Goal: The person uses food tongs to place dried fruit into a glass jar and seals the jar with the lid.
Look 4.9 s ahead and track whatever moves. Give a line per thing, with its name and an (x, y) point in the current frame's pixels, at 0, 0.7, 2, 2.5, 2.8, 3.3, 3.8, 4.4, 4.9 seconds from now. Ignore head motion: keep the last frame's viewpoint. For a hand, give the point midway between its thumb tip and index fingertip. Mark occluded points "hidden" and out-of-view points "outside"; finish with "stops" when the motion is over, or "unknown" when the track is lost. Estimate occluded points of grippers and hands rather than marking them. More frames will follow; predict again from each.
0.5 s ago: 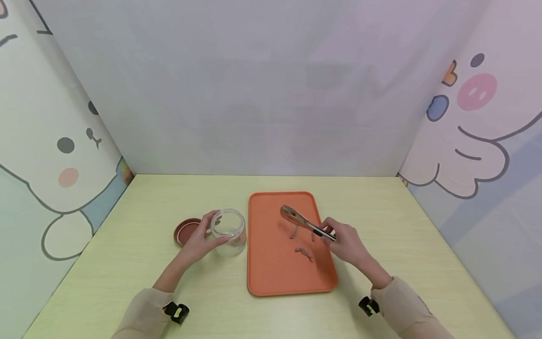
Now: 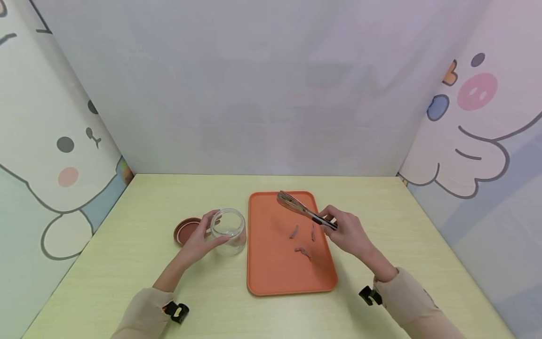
metal food tongs: (309, 213) (289, 210) (266, 224) (295, 215) (309, 221) (322, 233) (321, 239) (316, 242) (316, 243)
dried fruit strip: (283, 199) (258, 196) hidden hidden hidden hidden hidden hidden hidden
right hand: (321, 226) (302, 224) (278, 236) (306, 228) (321, 233) (334, 245) (332, 252) (328, 255) (330, 256)

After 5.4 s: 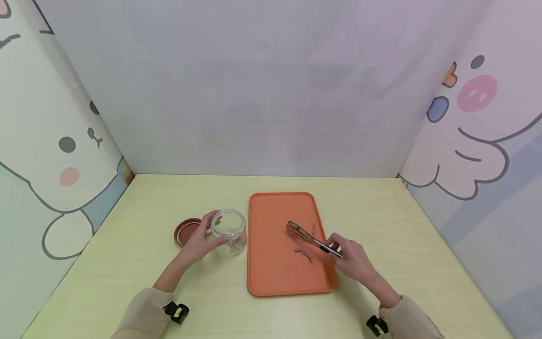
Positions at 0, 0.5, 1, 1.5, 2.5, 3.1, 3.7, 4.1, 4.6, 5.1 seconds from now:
metal food tongs: (317, 242) (321, 229) (317, 219) (301, 222) (269, 222) (256, 225) (270, 214) (294, 207) (320, 212) (332, 232)
dried fruit strip: (293, 229) (295, 217) (290, 205) (272, 209) (238, 211) (226, 215) hidden hidden hidden hidden
right hand: (330, 254) (333, 242) (330, 233) (315, 236) (284, 235) (270, 237) (282, 227) (305, 220) (331, 228) (344, 247)

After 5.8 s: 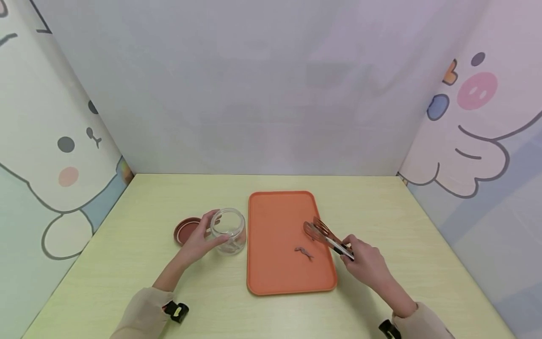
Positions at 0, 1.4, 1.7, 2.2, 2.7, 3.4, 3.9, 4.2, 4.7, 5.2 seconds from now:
metal food tongs: (331, 241) (332, 233) (333, 228) (327, 219) (317, 214) (295, 211) (272, 220) (263, 220) (267, 218) (290, 216)
dried fruit strip: (313, 233) (310, 221) (309, 216) (302, 208) (288, 202) (265, 201) (242, 210) (231, 211) hidden hidden
right hand: (344, 254) (345, 246) (345, 240) (341, 232) (331, 226) (311, 224) (287, 231) (278, 232) (280, 229) (303, 230)

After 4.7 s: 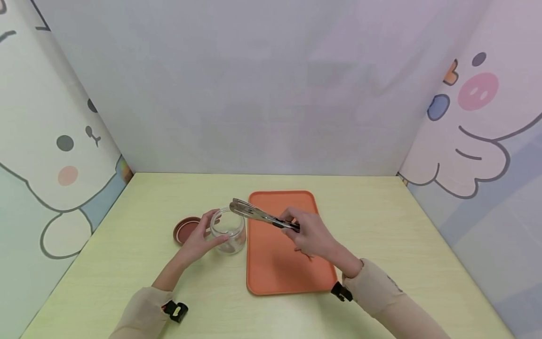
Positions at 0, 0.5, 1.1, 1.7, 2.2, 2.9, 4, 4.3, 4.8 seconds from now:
metal food tongs: (267, 218) (290, 216) (316, 230) (333, 249) (333, 254) (330, 251) (316, 217) (311, 214) (297, 209)
long dried fruit strip: (304, 253) (304, 253) (304, 253) (304, 253) (304, 253) (302, 249) (288, 213) (282, 210) (266, 205)
right hand: (280, 229) (304, 230) (330, 243) (350, 258) (351, 264) (347, 262) (332, 227) (326, 222) (312, 217)

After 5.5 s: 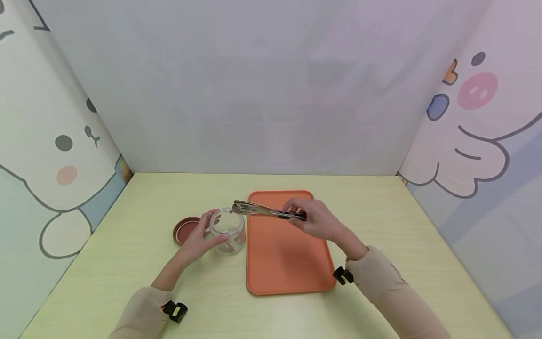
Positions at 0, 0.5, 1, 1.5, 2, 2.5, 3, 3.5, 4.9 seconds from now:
metal food tongs: (271, 212) (259, 214) (271, 209) (291, 205) (308, 205) (330, 208) (343, 227) (349, 238) (353, 243)
long dried fruit strip: (239, 210) (228, 214) hidden hidden hidden hidden hidden hidden hidden
right hand: (287, 220) (275, 223) (285, 219) (302, 221) (317, 222) (336, 224) (345, 231) (352, 239) (357, 246)

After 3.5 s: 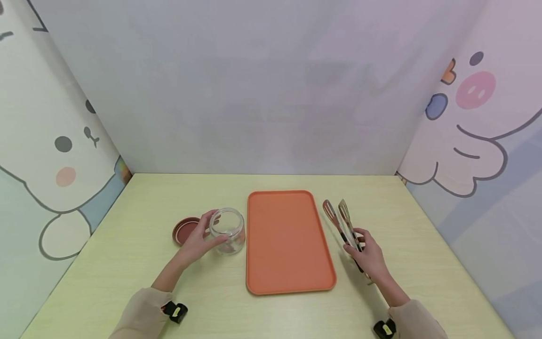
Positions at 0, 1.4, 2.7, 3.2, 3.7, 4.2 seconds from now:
left hand: (220, 226) (219, 226) (190, 217) (177, 219) (177, 227) (179, 234)
right hand: (351, 239) (356, 245) (322, 233) (298, 240) (277, 244) (259, 240)

